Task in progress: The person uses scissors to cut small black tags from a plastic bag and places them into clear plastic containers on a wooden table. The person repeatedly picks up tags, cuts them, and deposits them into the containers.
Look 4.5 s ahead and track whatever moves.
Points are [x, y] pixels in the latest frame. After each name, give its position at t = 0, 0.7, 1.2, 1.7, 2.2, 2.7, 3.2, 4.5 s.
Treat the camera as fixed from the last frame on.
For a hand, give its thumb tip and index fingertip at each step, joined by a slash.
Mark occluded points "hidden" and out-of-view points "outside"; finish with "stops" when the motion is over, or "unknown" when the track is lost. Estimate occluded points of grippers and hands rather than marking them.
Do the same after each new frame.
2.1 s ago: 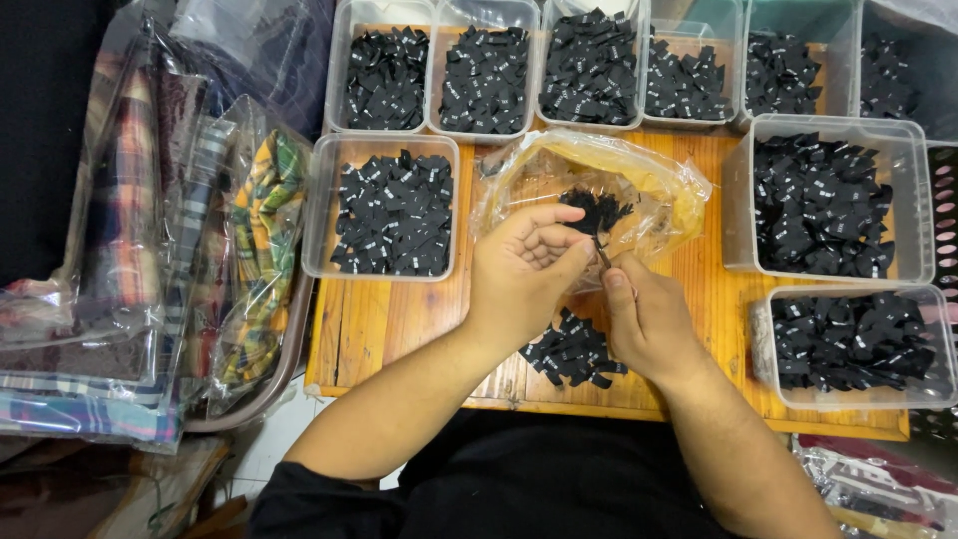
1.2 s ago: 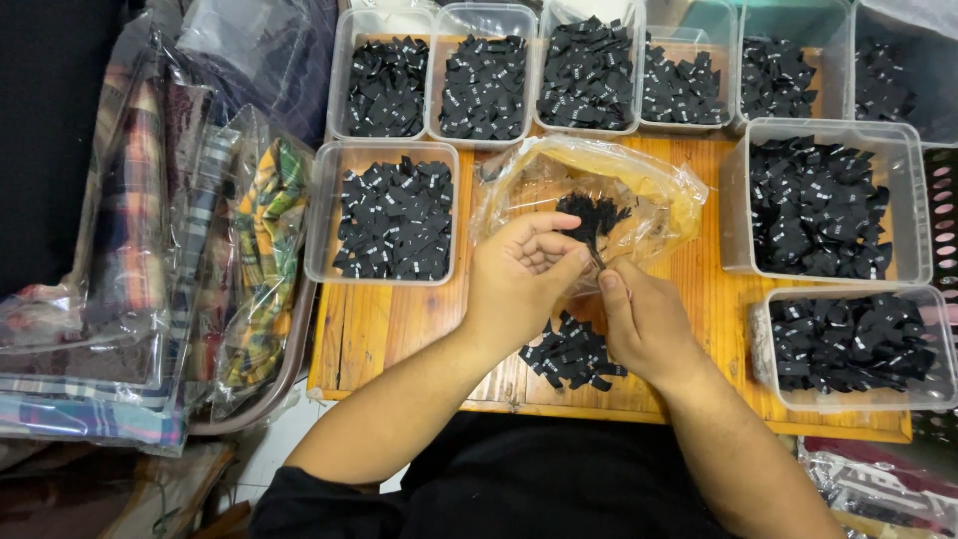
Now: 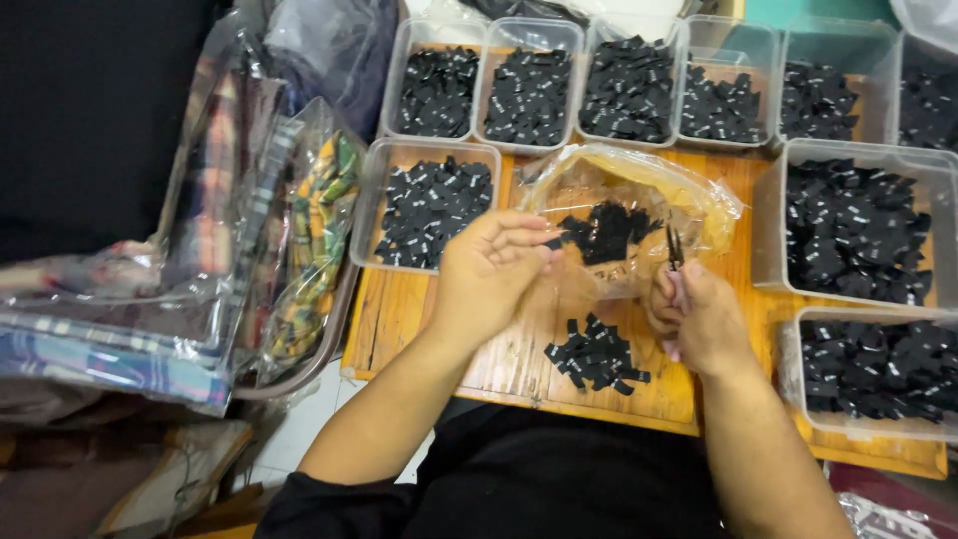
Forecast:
pink-handled thread snips: [677, 269] [669, 274] [668, 278] [666, 280] [668, 281] [665, 282] [665, 282] [667, 293]
small black tag: hidden hidden hidden hidden [552, 349] [551, 346] [547, 349] [623, 299]
left hand: [547, 253]/[545, 218] [441, 227]/[442, 207] [434, 102]/[433, 85] [497, 154]/[494, 147] [543, 355]/[552, 336] [547, 362]/[555, 340] [548, 360]/[549, 349] [619, 303]/[616, 310]
right hand: [691, 255]/[665, 296] [688, 266]/[674, 319] [682, 272]/[658, 309] [680, 272]/[657, 312] [685, 274]/[656, 310] [680, 277]/[652, 309] [680, 277]/[652, 310] [618, 314]/[618, 298]

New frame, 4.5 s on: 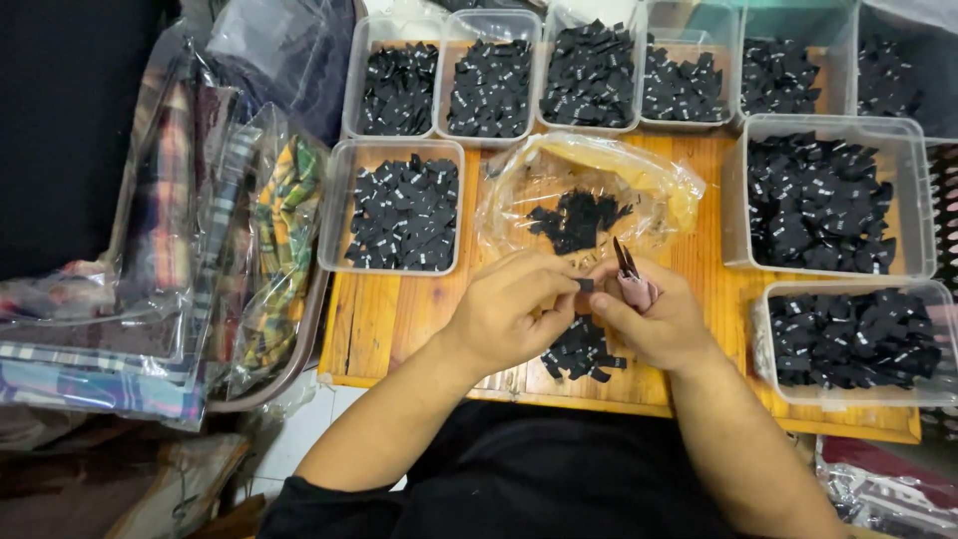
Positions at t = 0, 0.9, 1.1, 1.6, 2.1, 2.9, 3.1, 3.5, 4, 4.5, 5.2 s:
pink-handled thread snips: [630, 275] [636, 264] [637, 265] [614, 265] [601, 265] [600, 261] [600, 258] [594, 257] [592, 254] [592, 251] [610, 251]
small black tag: [585, 284] [581, 272] [585, 265] [586, 244] [583, 238] [584, 236] [583, 235] [581, 237] [578, 237] [579, 237] [573, 227]
left hand: [579, 288]/[576, 295] [589, 276]/[597, 260] [588, 266]/[597, 254] [578, 245]/[586, 236] [578, 237]/[584, 234] [581, 238]/[587, 234] [579, 236]/[585, 234] [577, 237]/[582, 237] [574, 237]/[579, 237] [570, 240]/[578, 238] [560, 226]/[573, 226]
right hand: [584, 299]/[583, 284] [591, 274]/[594, 270] [589, 271]/[592, 266] [629, 266]/[590, 277] [614, 270]/[596, 288] [613, 268]/[594, 285] [614, 267]/[596, 286] [608, 265]/[595, 292] [600, 255]/[590, 296] [599, 245]/[587, 298] [622, 251]/[607, 299]

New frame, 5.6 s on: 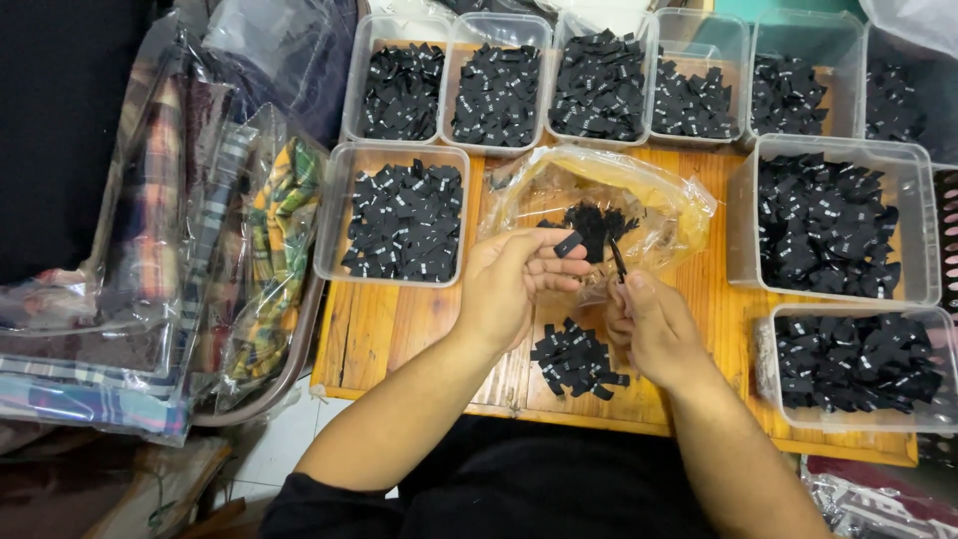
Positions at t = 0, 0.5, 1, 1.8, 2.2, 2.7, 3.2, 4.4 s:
pink-handled thread snips: [623, 277] [633, 279] [640, 274] [641, 278] [643, 277] [633, 283] [610, 315] [648, 296]
small black tag: [567, 244] [466, 228] hidden hidden hidden hidden hidden hidden
small black tag: hidden hidden hidden hidden [571, 333] [571, 329] [578, 326] [599, 311]
left hand: [539, 234]/[573, 234] [462, 234]/[469, 222] [418, 229]/[420, 221] [562, 361]/[563, 354] [562, 341]/[573, 325] [565, 342]/[579, 324] [569, 327]/[583, 305] [602, 317]/[611, 267]
right hand: [635, 269]/[615, 312] [649, 275]/[628, 315] [659, 273]/[631, 309] [657, 276]/[631, 313] [659, 275]/[630, 309] [646, 282]/[623, 313] [578, 340]/[576, 326] [606, 307]/[605, 303]

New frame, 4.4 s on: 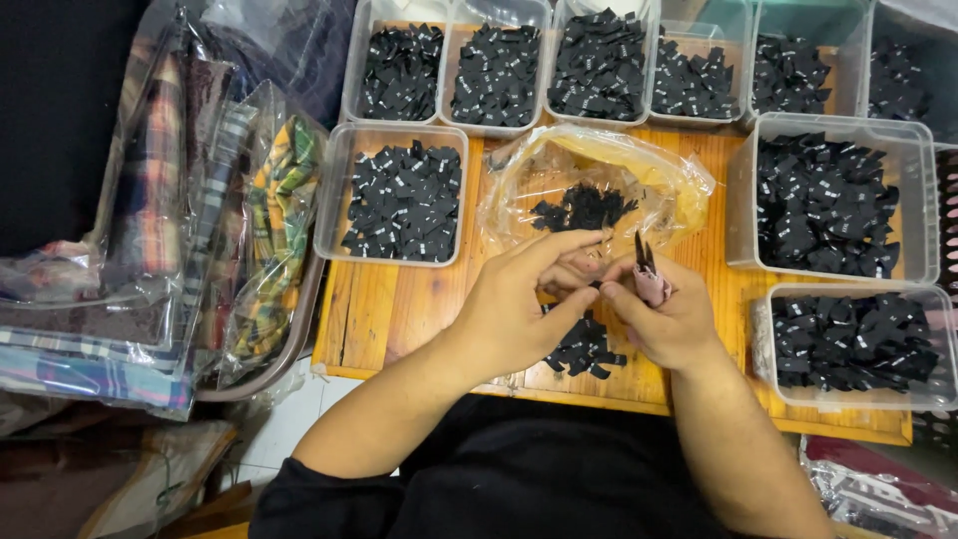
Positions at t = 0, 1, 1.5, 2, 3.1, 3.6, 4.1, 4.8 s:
pink-handled thread snips: [645, 271] [615, 264] [608, 265] [606, 266] [597, 258] [602, 254] [618, 256] [640, 250]
small black tag: [596, 284] [600, 247] [596, 248] [595, 248] [586, 245] [587, 238] [581, 226] [592, 216]
left hand: [598, 289]/[606, 239] [596, 248]/[602, 242] [594, 248]/[599, 243] [591, 249]/[597, 244] [579, 241]/[584, 241] [577, 239]/[583, 233] [564, 220]/[585, 220] [593, 222]/[596, 205]
right hand: [603, 283]/[602, 278] [627, 268]/[603, 288] [619, 277]/[598, 291] [619, 277]/[598, 293] [604, 256]/[598, 294] [607, 256]/[602, 297] [636, 255]/[614, 297] [656, 252]/[623, 281]

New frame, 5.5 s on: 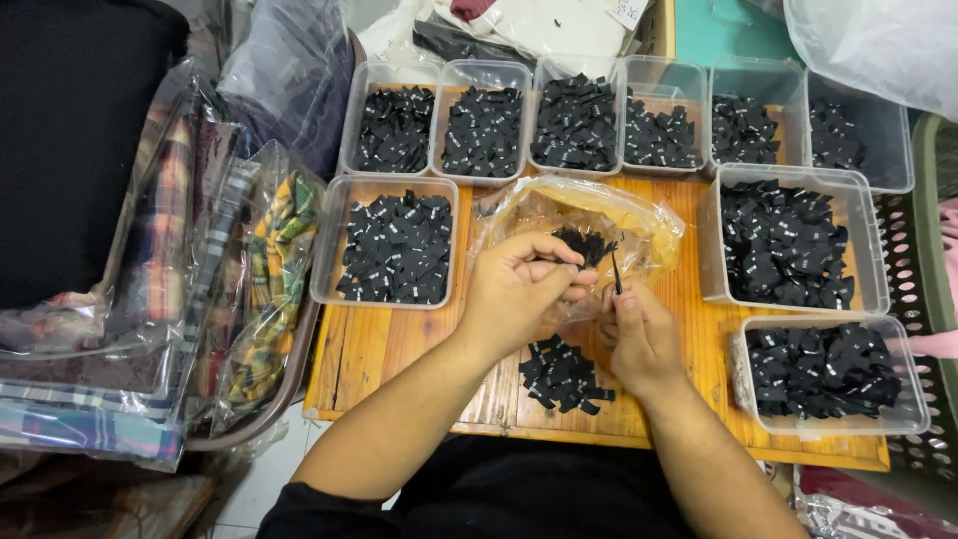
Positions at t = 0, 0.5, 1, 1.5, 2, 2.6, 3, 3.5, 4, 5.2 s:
pink-handled thread snips: [618, 290] [612, 292] [600, 292] [599, 293] [599, 292] [600, 291] [614, 289] [643, 297] stops
small black tag: [569, 262] [577, 269] [572, 258] [572, 264] [574, 264] [572, 262] [563, 259] [594, 285] [587, 281] [574, 274]
left hand: [573, 266]/[578, 256] [574, 269]/[576, 257] [563, 265]/[563, 239] [565, 272]/[563, 239] [568, 273]/[564, 239] [567, 268]/[564, 237] [559, 263]/[563, 241] [591, 285]/[593, 280] [582, 285]/[572, 283] [561, 262]/[583, 255]
right hand: [629, 293]/[602, 315] [612, 292]/[589, 295] [594, 300]/[596, 297] [589, 299]/[596, 294] [589, 300]/[596, 298] [591, 298]/[592, 300] [602, 293]/[596, 292] [604, 290]/[608, 283] [612, 290]/[613, 288] [611, 293]/[616, 295]

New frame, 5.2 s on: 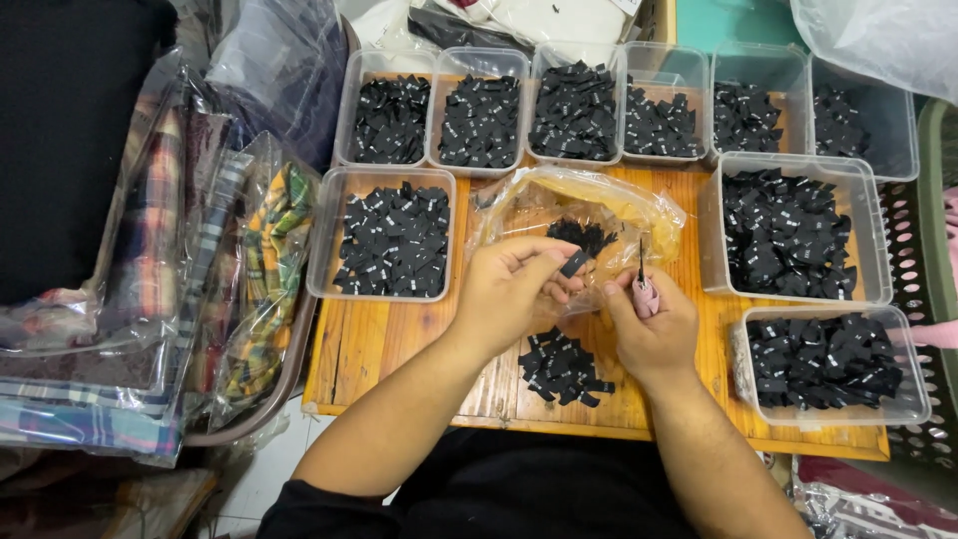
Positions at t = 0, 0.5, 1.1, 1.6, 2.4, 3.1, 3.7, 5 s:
pink-handled thread snips: [642, 281] [641, 283] [644, 291] [642, 295] [609, 300] [632, 291] [642, 288] [597, 290]
small black tag: [573, 264] [476, 252] hidden hidden hidden hidden hidden hidden
small black tag: hidden hidden hidden hidden [561, 321] [581, 306] [597, 289] [583, 275]
left hand: [561, 252]/[582, 244] [469, 263]/[472, 246] [397, 261]/[403, 251] [521, 357]/[528, 348] [552, 323]/[552, 314] [553, 286]/[578, 291] [589, 290]/[597, 282] [575, 276]/[582, 272]
right hand: [611, 283]/[616, 285] [612, 282]/[610, 273] [616, 285]/[616, 272] [610, 288]/[610, 282] [590, 317]/[582, 306] [600, 303]/[597, 299] [609, 295]/[604, 290] [608, 292]/[585, 311]

